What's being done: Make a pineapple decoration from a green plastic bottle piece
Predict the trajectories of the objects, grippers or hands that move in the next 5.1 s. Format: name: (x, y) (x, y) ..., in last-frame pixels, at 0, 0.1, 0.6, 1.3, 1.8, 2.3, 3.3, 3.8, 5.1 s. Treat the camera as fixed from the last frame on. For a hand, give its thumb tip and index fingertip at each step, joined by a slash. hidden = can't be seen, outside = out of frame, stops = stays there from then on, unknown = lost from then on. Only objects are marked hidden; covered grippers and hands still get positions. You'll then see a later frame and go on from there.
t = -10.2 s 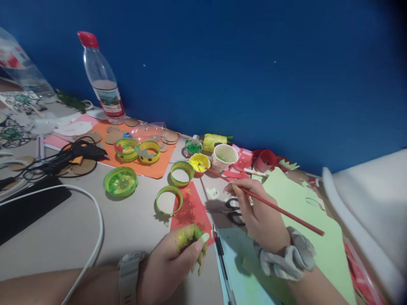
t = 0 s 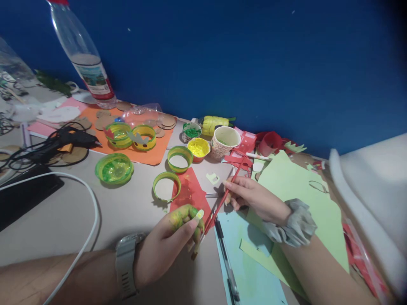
red paintbrush: (220, 205) (220, 204) (231, 181) (220, 179) (218, 180) (218, 180) (218, 180) (218, 180) hidden
small oval paper eye: (200, 214) (200, 214) (200, 216) (200, 217) (200, 218) (200, 218) (240, 198) (240, 228) (281, 201)
yellow-green plastic ring with paper leaves: (167, 188) (167, 188) (167, 188) (167, 188) (167, 188) (167, 188) (167, 188) (165, 188) (225, 171)
left hand: (201, 217)/(196, 240) (199, 216)/(196, 240) (197, 218)/(195, 242) (198, 217)/(195, 244) (198, 218)/(200, 243) (197, 216)/(200, 242) (184, 224)/(164, 183) (175, 199)/(162, 173) (247, 192)/(220, 142)
right hand: (221, 182)/(227, 191) (222, 180)/(228, 189) (235, 167)/(238, 174) (240, 166)/(245, 178) (208, 220)/(202, 215) (211, 216)/(203, 215) (245, 201)/(249, 204) (249, 229)/(257, 231) (294, 203)/(296, 210)

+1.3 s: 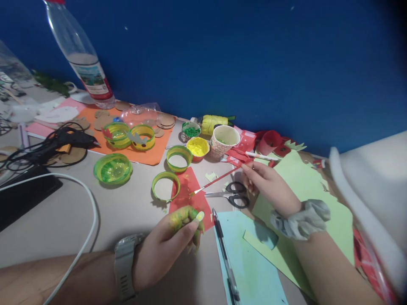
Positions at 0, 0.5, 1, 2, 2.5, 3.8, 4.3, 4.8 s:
small oval paper eye: (200, 217) (200, 218) (199, 217) (239, 197) (239, 228) (280, 200) (267, 217) (252, 211)
yellow-green plastic ring with paper leaves: (165, 188) (165, 188) (165, 188) (165, 188) (164, 188) (224, 170) (237, 184) (235, 184)
left hand: (197, 217)/(195, 244) (197, 218)/(199, 243) (196, 216)/(199, 242) (183, 224)/(163, 183) (174, 199)/(161, 172) (246, 191)/(219, 141) (255, 220)/(244, 166) (249, 219)/(238, 166)
right hand: (240, 165)/(245, 177) (208, 220)/(202, 215) (211, 215)/(202, 215) (244, 200)/(248, 203) (248, 229)/(256, 231) (294, 203)/(296, 210) (281, 221)/(284, 231) (271, 214)/(272, 223)

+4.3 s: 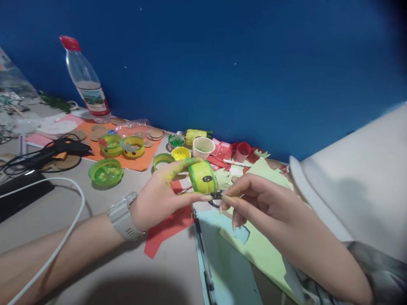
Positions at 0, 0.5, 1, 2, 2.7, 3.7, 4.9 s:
small oval paper eye: (217, 195) (211, 194) (208, 190) (209, 191) (208, 192) hidden hidden
yellow-green plastic ring with paper leaves: (203, 177) (202, 178) (201, 177) (201, 178) (201, 179) (200, 181) (191, 183)
left hand: (211, 199)/(205, 162) (208, 200)/(202, 163) (209, 195)/(201, 163) (208, 191)/(203, 164) (206, 191)/(203, 164) (196, 175)/(200, 161) (194, 173)/(193, 164)
right hand: (226, 196)/(227, 203) (223, 195)/(222, 201) (220, 193)/(218, 197) (220, 194)/(219, 198) (221, 194)/(222, 194) (203, 184)/(200, 182) (195, 192)/(191, 193)

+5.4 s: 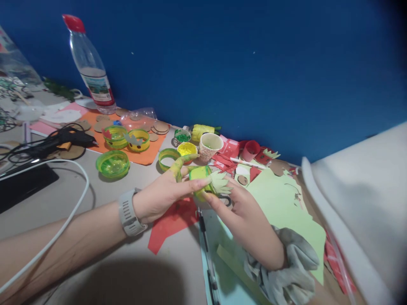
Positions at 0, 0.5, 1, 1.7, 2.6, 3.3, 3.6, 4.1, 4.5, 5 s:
small oval paper eye: hidden hidden hidden hidden (209, 174) (208, 194) (192, 197) (182, 189) (181, 184) (192, 205)
yellow-green plastic ring with paper leaves: (201, 182) (200, 184) (200, 185) (200, 186) (204, 173) (197, 197) (183, 201) (178, 195) (175, 192) (182, 212)
black gel pen: (207, 253) (207, 253) (207, 253) (207, 253) (207, 253) (207, 253) (207, 253) (197, 231) (249, 189) (244, 201)
left hand: (210, 178)/(211, 162) (209, 173)/(207, 161) (208, 173)/(203, 161) (209, 176)/(204, 161) (195, 157)/(202, 154) (197, 213)/(194, 177) (191, 217)/(185, 193) (188, 217)/(185, 189) (185, 215)/(184, 188) (191, 244)/(190, 218)
right hand: (206, 191)/(201, 188) (204, 191)/(199, 187) (205, 191)/(201, 189) (199, 192)/(198, 189) (205, 187)/(211, 180) (215, 207)/(208, 185) (222, 221)/(214, 211) (215, 230)/(202, 225) (249, 173)/(237, 163) (200, 198)/(204, 205)

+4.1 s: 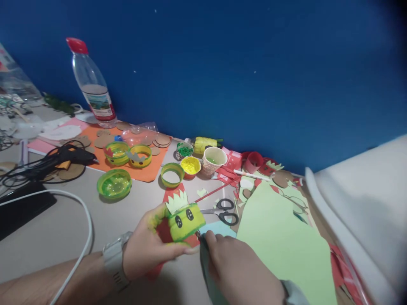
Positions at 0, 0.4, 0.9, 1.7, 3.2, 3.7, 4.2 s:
small oval paper eye: (189, 214) (188, 209) (200, 232) (201, 237) hidden (202, 234) hidden
yellow-green plastic ring with paper leaves: (186, 221) (182, 219) (190, 240) (189, 245) hidden (194, 242) (159, 228)
black gel pen: (205, 258) (269, 235) (263, 253) (270, 248) (255, 227) (264, 223) (270, 246)
left hand: (198, 250)/(193, 214) (195, 248)/(191, 213) (202, 282)/(198, 247) (202, 279)/(202, 257) unknown
right hand: (225, 256)/(210, 249) (264, 205)/(250, 192) (213, 235)/(216, 239) (203, 229)/(217, 245) (231, 202)/(226, 217) (244, 201)/(229, 222) (225, 212)/(212, 221)

